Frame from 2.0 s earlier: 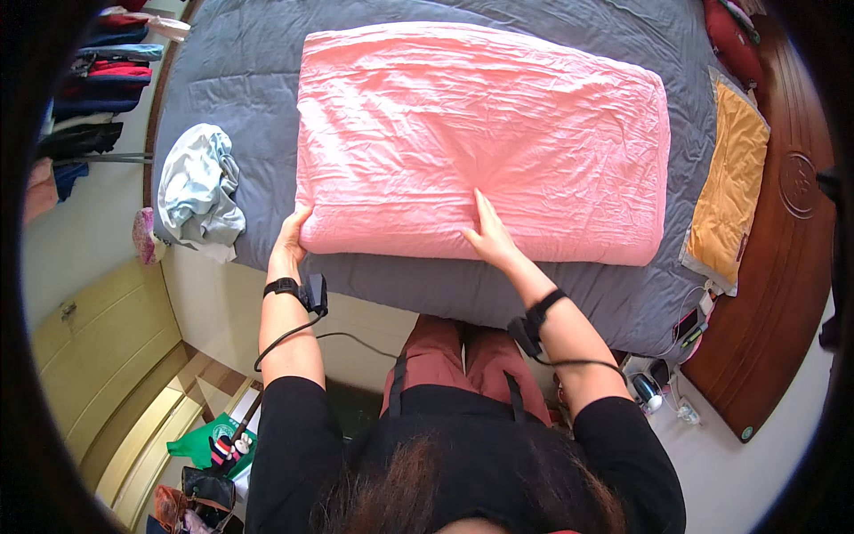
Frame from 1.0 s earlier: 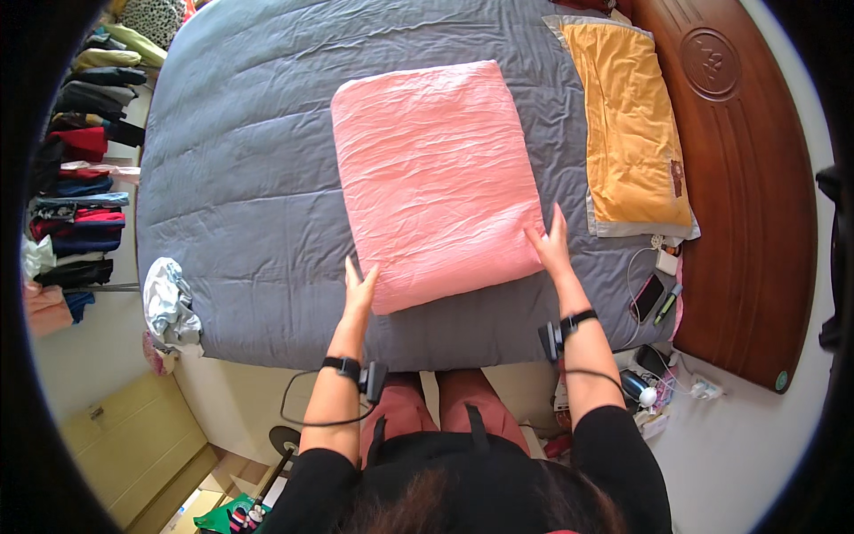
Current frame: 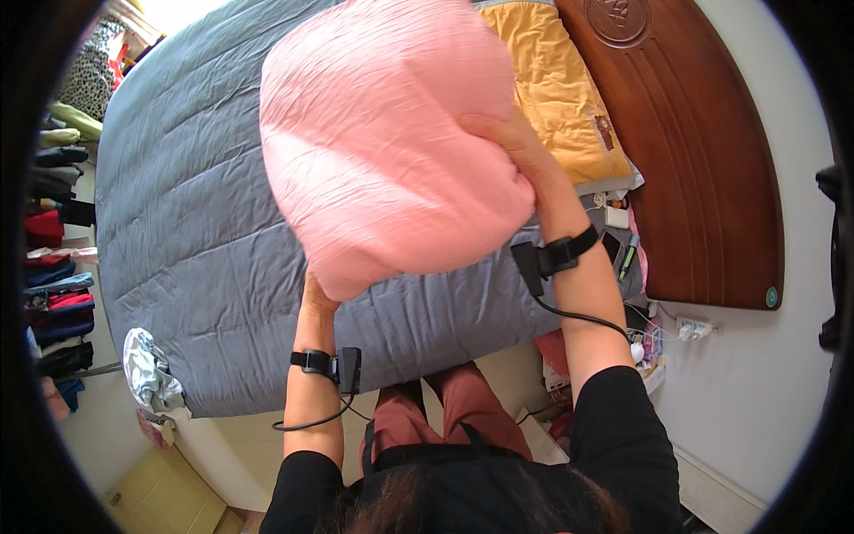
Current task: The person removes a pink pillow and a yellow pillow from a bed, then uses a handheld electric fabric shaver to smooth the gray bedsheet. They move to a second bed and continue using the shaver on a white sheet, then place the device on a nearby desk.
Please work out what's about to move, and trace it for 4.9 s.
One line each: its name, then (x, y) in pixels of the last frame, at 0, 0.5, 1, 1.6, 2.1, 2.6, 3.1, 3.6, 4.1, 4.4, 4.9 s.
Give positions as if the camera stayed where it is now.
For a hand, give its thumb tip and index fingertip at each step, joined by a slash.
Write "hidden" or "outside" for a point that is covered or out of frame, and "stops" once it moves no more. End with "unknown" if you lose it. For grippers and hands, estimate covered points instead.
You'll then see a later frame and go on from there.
pink folded quilt: (394, 140) (534, 95) (526, 100) (529, 111) (505, 109) (444, 161) (444, 161) (444, 161) (444, 161) (444, 161) (379, 260)
yellow pillow with bear print: (560, 93) (560, 93) (560, 93) (560, 93) (560, 93) (566, 98) (701, 50) (746, 230) (471, 138) (480, 156) (455, 158)
left hand: (332, 239)/(350, 227) (487, 144)/(489, 131) (445, 234)/(426, 230) (454, 199)/(439, 208) (442, 125)/(434, 113) (429, 239)/(401, 213) (428, 206)/(407, 176) (631, 307)/(627, 261) (391, 207)/(402, 207) (434, 190)/(422, 179) (394, 193)/(365, 188)
right hand: (464, 120)/(453, 104) (622, 73)/(609, 52) (600, 181)/(614, 174) (620, 162)/(605, 156) (597, 156)/(568, 146) (581, 134)/(578, 134) (775, 100)/(773, 85) (760, 101)/(750, 86) (569, 23)/(568, 8) (569, 184)/(582, 184) (514, 167)/(535, 159)

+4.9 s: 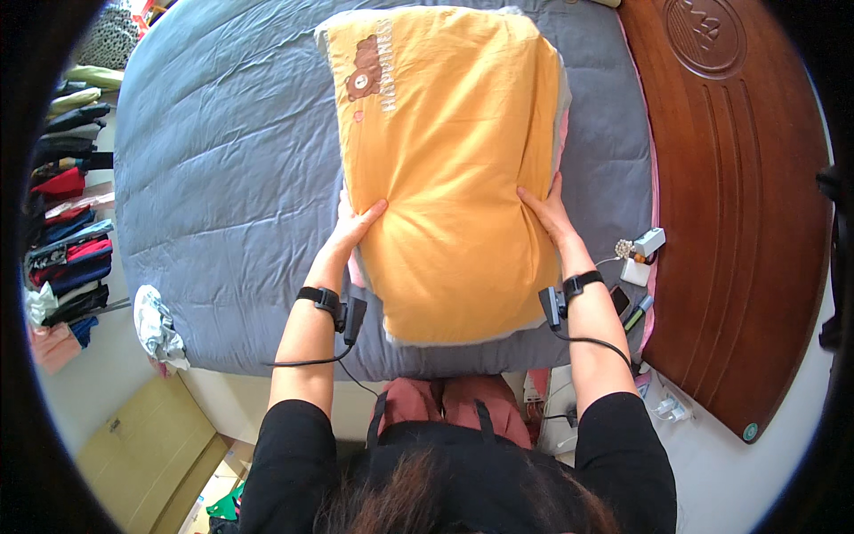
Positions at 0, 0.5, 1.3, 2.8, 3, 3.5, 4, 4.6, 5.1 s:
pink folded quilt: (356, 271) (370, 265) (510, 162) stops
yellow pillow with bear print: (451, 174) (468, 156) (610, 112) (568, 137) stops
left hand: (380, 202)/(357, 186) (418, 189)/(412, 168) (423, 260)/(421, 255) (278, 403)/(278, 392) (279, 394)/(281, 384) (270, 333)/(254, 325) (282, 386)/(273, 372) (235, 394)/(236, 388) (184, 349)/(191, 350)
right hand: (522, 190)/(555, 177) (536, 150)/(522, 144) (610, 235)/(630, 235) (386, 365)/(385, 355) (417, 341)/(417, 333) (391, 221)/(384, 197) (271, 318)/(254, 310) (231, 296)/(228, 279) (176, 306)/(169, 299)

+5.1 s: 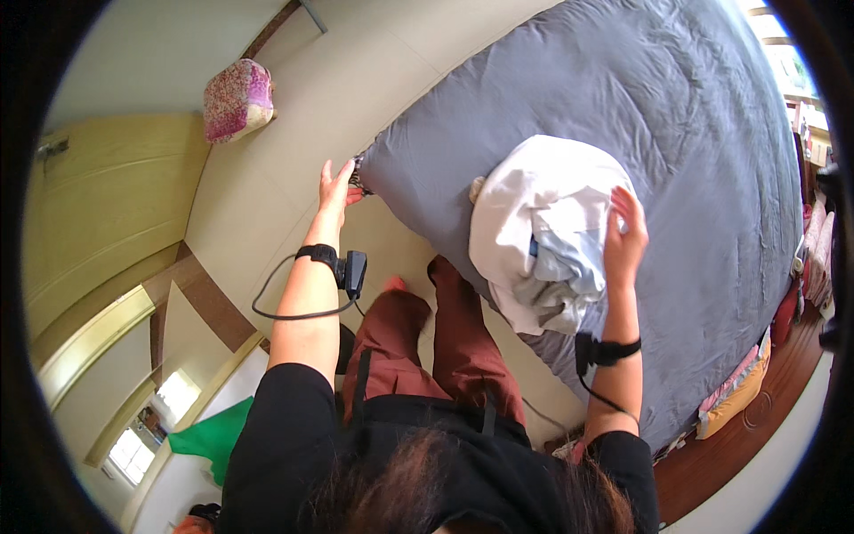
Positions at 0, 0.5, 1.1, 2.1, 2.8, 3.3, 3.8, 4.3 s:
left hand: (355, 164)/(338, 165) (375, 165)/(371, 166) (352, 152)/(348, 153) outside outside outside outside (735, 6)/(731, 11)
right hand: (613, 220)/(618, 199) (397, 188)/(407, 195) (364, 140)/(361, 153) (672, 149)/(690, 160) (703, 41)/(714, 48) outside (695, 3)/(700, 15) (719, 18)/(720, 26)

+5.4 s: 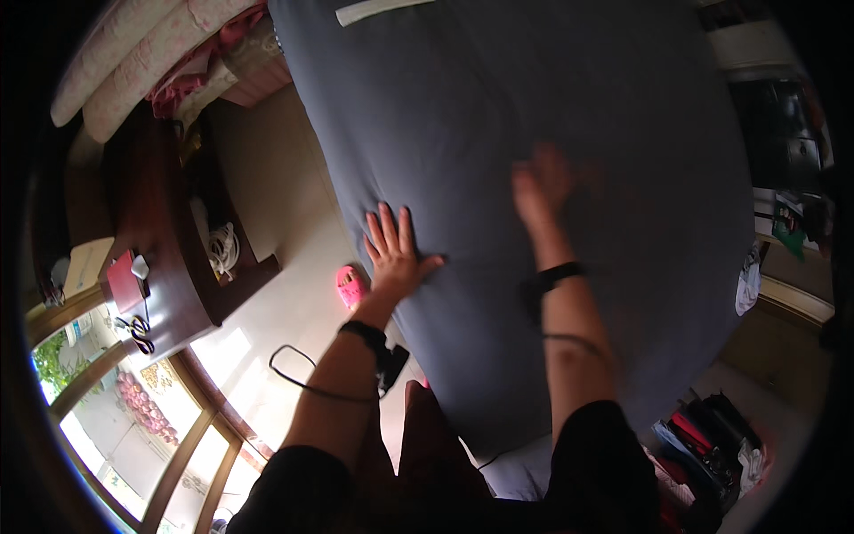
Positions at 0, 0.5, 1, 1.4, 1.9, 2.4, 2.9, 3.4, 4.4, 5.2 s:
flat white strip: (380, 8) (380, 8) (395, 8) (228, 11) outside stops
silver handheld bed vacuum with black handle: outside outside outside outside outside outside (421, 60) (425, 69) (422, 81) (411, 37)
left hand: (442, 258)/(400, 205) (403, 290)/(404, 256) (385, 90)/(391, 63) (219, 98)/(216, 84) outside outside outside (324, 75)/(346, 54) (325, 89)/(345, 63) outside
right hand: (533, 174)/(543, 156) (520, 100)/(549, 85) (494, 92)/(516, 71) (325, 114)/(320, 81) (363, 126)/(356, 97) (361, 6)/(360, 15) (410, 122)/(391, 141) (417, 139)/(382, 155) (414, 162)/(378, 174) (412, 118)/(387, 147)

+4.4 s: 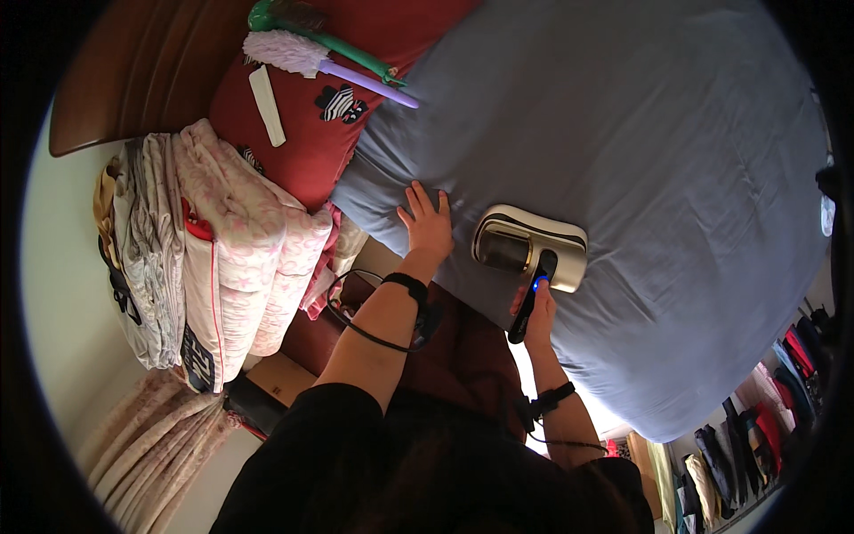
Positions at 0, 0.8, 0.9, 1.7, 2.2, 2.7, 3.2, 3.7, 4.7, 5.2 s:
silver handheld bed vacuum with black handle: (530, 248) (506, 223) (502, 219) (482, 106) (481, 177) (603, 32) outside (606, 23) (664, 135) (598, 44)
purple fluffy duster: (315, 60) (286, 86) (277, 86) (276, 65) stops
green massage hammer: (320, 36) (290, 57) (284, 61) (294, 48) (297, 30) stops
brown hair claw clip: (299, 15) (299, 15) (299, 15) outside (323, 2) outside stops
left hand: (441, 227)/(439, 193) (348, 125)/(343, 116) (330, 127)/(329, 116) (378, 53)/(362, 19) (376, 64)/(367, 34) (489, 78)/(490, 41) (475, 102)/(461, 58) (458, 105)/(448, 67) (427, 87)/(422, 47) (444, 67)/(441, 24)
right hand: (543, 279)/(521, 289) (531, 259)/(522, 280) (526, 254)/(519, 275) (519, 168)/(536, 155) (506, 254)/(517, 242) (590, 85)/(598, 94) (601, 49)/(609, 56) (597, 105)/(609, 107) (627, 205)/(632, 214) (584, 118)/(594, 121)

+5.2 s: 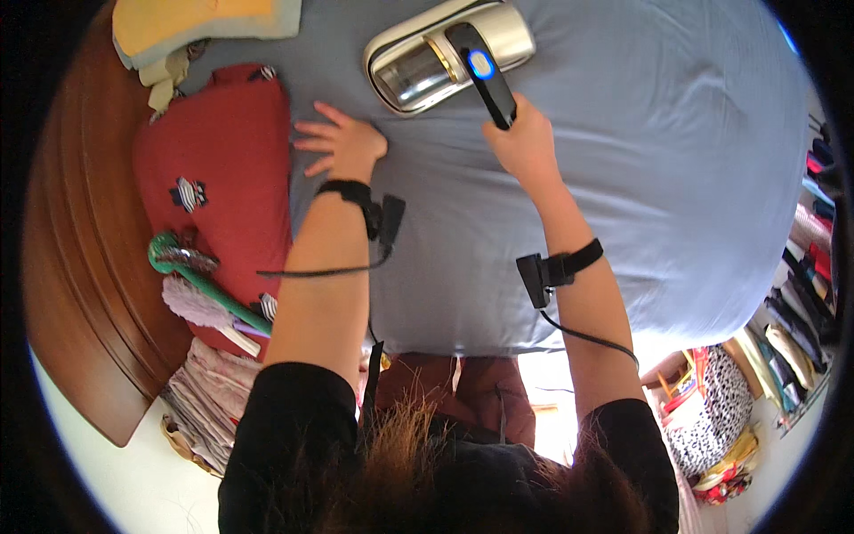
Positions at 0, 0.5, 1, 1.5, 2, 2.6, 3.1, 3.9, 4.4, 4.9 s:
silver handheld bed vacuum with black handle: (448, 53) (499, 298) (495, 218) (560, 188) (651, 223) outside (599, 93) (663, 111) outside (714, 102)
left hand: (344, 143)/(311, 110) (372, 257)/(371, 221) (378, 189)/(369, 172) (442, 207)/(428, 187) (505, 156)/(472, 118) (535, 168)/(500, 126) (529, 174)/(500, 140) (499, 181)/(468, 139) (506, 178)/(474, 138) (493, 164)/(467, 126)
right hand: (496, 123)/(508, 113) (525, 341)/(532, 332) (539, 271)/(543, 249) (590, 245)/(597, 230) (662, 263)/(667, 257) (652, 22)/(655, 36) (637, 163)/(644, 158) (665, 175)/(668, 180) (621, 37)/(631, 34) (706, 161)/(706, 169)

